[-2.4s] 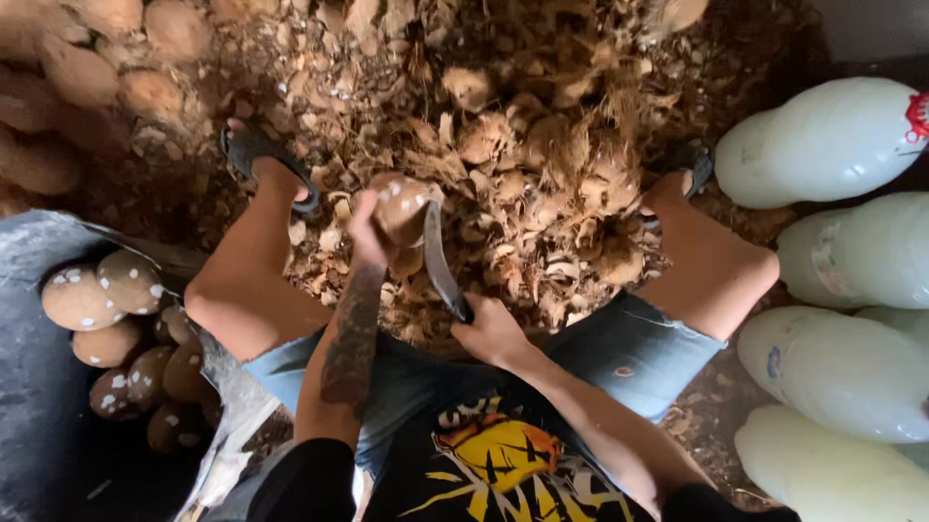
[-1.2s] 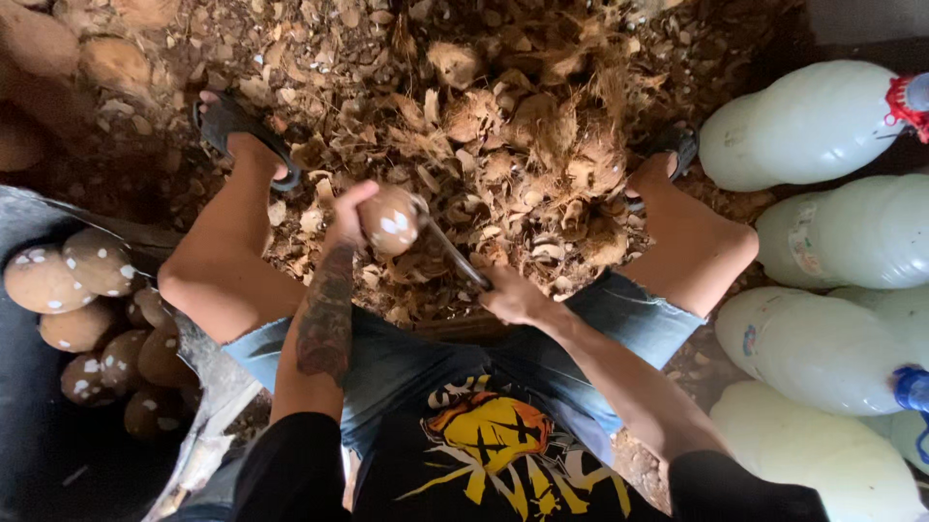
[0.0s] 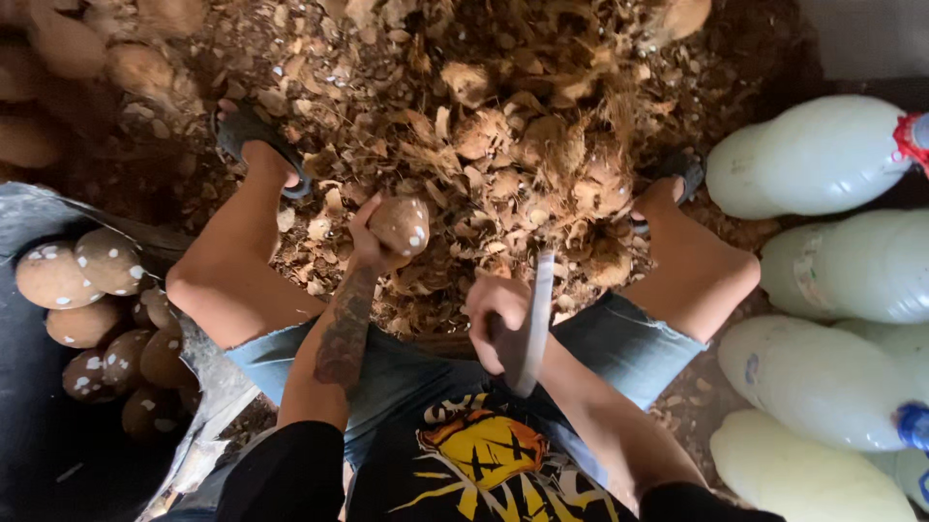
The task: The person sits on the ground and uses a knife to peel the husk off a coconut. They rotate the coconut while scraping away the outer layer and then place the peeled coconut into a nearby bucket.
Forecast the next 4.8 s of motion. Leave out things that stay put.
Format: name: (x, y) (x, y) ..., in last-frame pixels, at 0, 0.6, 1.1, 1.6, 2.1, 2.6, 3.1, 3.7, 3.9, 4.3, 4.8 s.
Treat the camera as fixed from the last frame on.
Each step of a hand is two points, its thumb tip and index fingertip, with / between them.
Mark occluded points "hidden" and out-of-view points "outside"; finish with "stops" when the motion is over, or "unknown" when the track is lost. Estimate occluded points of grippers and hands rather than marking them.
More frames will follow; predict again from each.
brown coconut with white spots: (401, 225) (402, 223) (410, 232) (397, 213) (399, 228) (406, 239) (411, 242) (406, 231) (406, 220) (410, 232) (411, 228)
curved machete knife: (531, 326) (434, 277) (428, 285) (483, 249) (460, 233) (463, 265) (488, 277) (438, 284) (477, 237) (474, 246) (452, 271)
left hand: (378, 201)/(393, 205) (380, 189)/(401, 198) (395, 195)/(408, 202) (363, 188)/(397, 178) (379, 199)/(407, 204) (392, 207)/(421, 209) (395, 207)/(415, 218) (370, 195)/(394, 198) (354, 192)/(394, 194) (377, 197)/(408, 200) (396, 201)/(419, 205)
right hand: (473, 328)/(482, 321) (470, 328)/(470, 306) (480, 327)/(477, 317) (487, 305)/(491, 317) (483, 316)/(481, 309) (486, 320)/(481, 314) (493, 334)/(500, 327) (470, 326)/(474, 313) (485, 302)/(491, 301) (488, 314)/(489, 308) (481, 322)/(476, 310)

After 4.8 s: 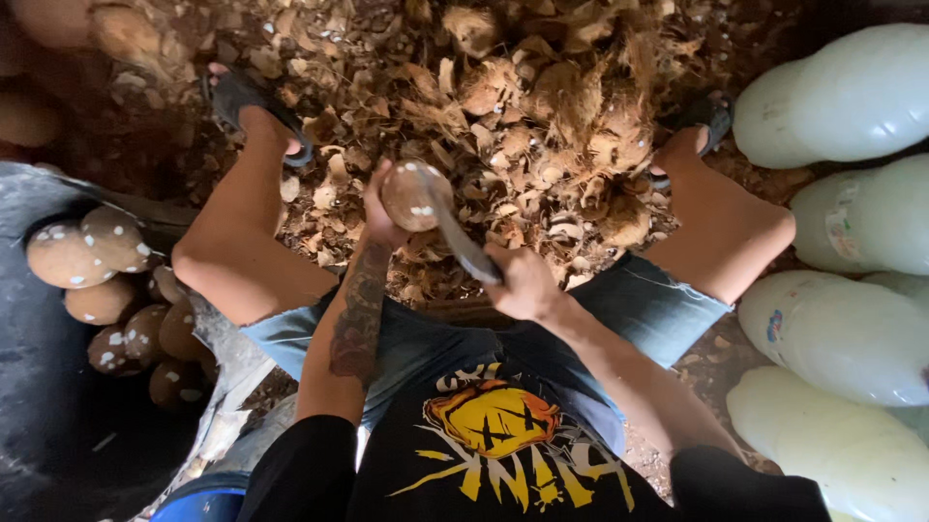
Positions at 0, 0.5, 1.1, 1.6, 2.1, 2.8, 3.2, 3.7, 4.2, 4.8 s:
curved machete knife: (460, 239) (479, 204) (457, 231) (462, 241) (470, 206) (464, 213) (445, 242) (466, 222) stops
left hand: (398, 167)/(423, 170) (387, 164)/(407, 165) (397, 167)/(412, 166) (395, 163)/(421, 166) (391, 167)/(414, 167) (391, 165)/(412, 165) (411, 164)/(411, 164) (413, 161)/(415, 162) (404, 170)/(417, 166) (387, 169)/(397, 158)
right hand: (492, 290)/(486, 278) (491, 271)/(497, 267) (483, 276)/(484, 268) (487, 285)/(484, 269) (480, 281)/(483, 275) (481, 276)/(483, 278) (481, 287)/(489, 267) (487, 276)/(488, 263) (485, 282)/(493, 277) (486, 286)/(484, 281)

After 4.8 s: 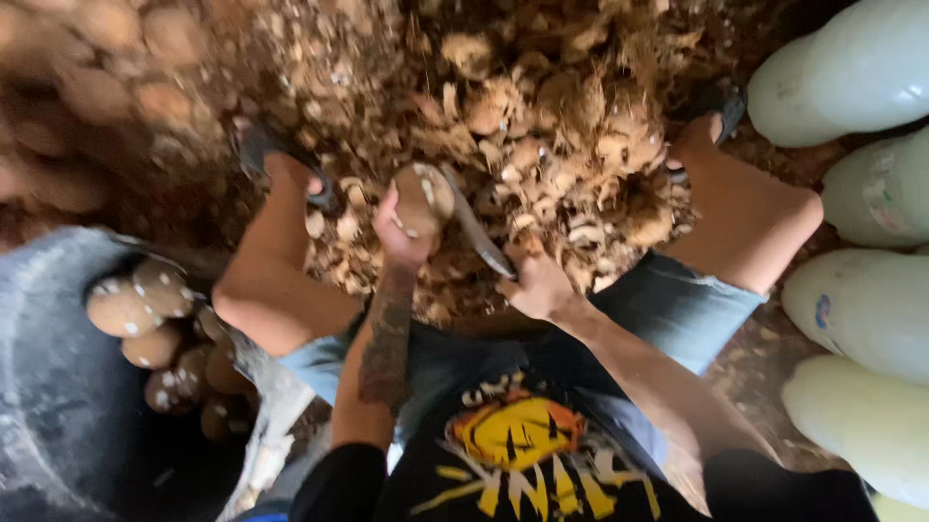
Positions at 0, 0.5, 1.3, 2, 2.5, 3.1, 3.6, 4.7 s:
brown coconut with white spots: (422, 200) (434, 200) (429, 200) (434, 205) (426, 207) (424, 209) (431, 211) (432, 218)
curved machete knife: (476, 229) (468, 231) (482, 230) (483, 238) (499, 224) (477, 225) (465, 237) (464, 272)
left hand: (398, 192)/(407, 180) (412, 189)/(408, 185) (411, 186)/(426, 179) (404, 192)/(434, 190) (387, 189)/(423, 185) (392, 179)/(425, 189) (405, 179)/(427, 185) (410, 185)/(431, 194)

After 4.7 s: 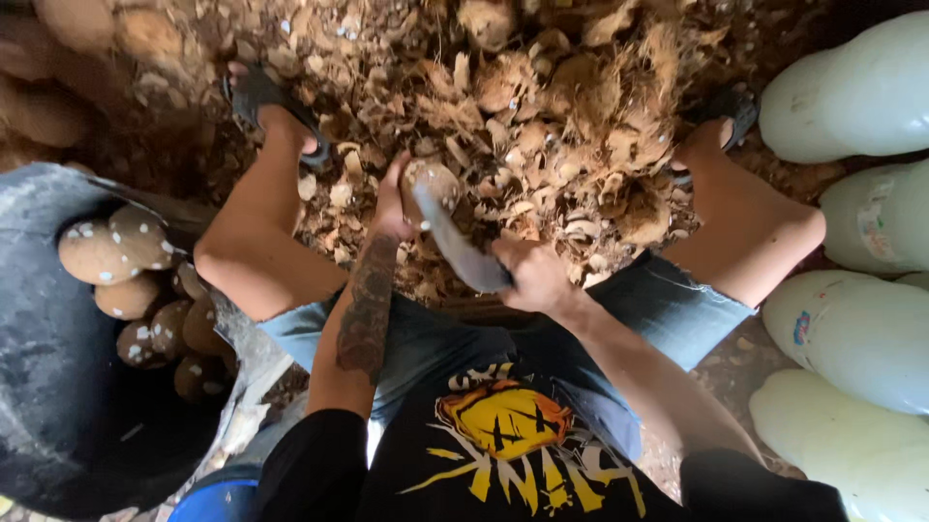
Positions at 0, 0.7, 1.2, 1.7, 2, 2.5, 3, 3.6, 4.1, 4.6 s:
brown coconut with white spots: (428, 190) (422, 167) (422, 173) (417, 169) (417, 179) (414, 186) (427, 197) (424, 171) (401, 122) (119, 257)
curved machete knife: (459, 249) (489, 192) (487, 199) (476, 210) (509, 193) (527, 63) (545, 7) (553, 22) stops
left hand: (409, 152)/(430, 165) (371, 146)/(413, 138) (387, 147)/(422, 148) (383, 153)/(415, 150) (364, 156)/(399, 149) (378, 154)/(399, 158) (394, 163)/(411, 168) (380, 139)/(399, 157) (340, 134)/(356, 126) (139, 411)/(127, 416)
right hand: (500, 285)/(495, 264) (499, 264)/(504, 254) (486, 269)/(498, 264) (493, 270)/(494, 262) (497, 237)/(510, 240) (517, 117)/(535, 102) (551, 49)/(572, 20) (400, 172)/(407, 141) (339, 149)/(377, 102) (80, 319)/(59, 261)

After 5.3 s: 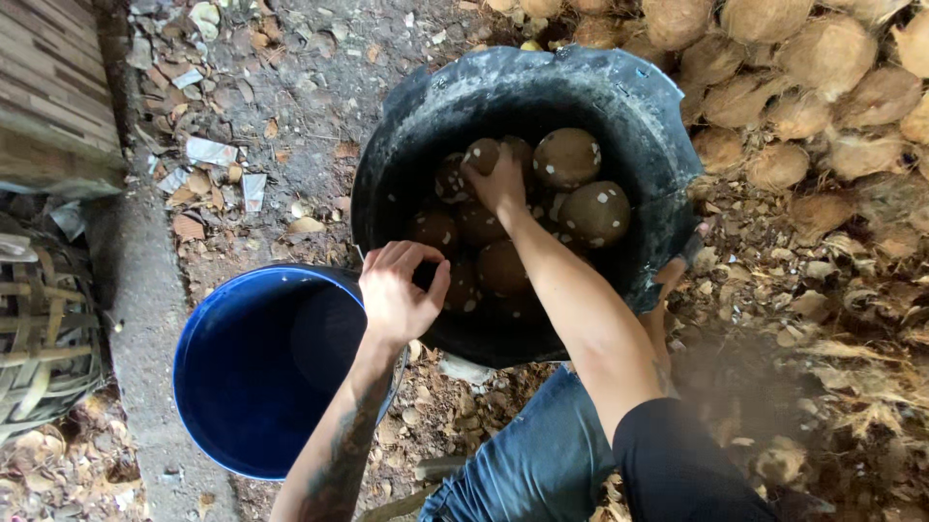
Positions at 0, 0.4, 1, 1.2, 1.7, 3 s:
left hand: (444, 270)/(440, 272) (444, 268)/(441, 267) (416, 215)/(416, 214) (486, 199)/(486, 199) (756, 449)/(754, 450) (760, 458)/(747, 454)
right hand: (458, 161)/(499, 142) (472, 181)/(492, 146) (691, 377)/(711, 364) (737, 503)/(744, 485) outside outside

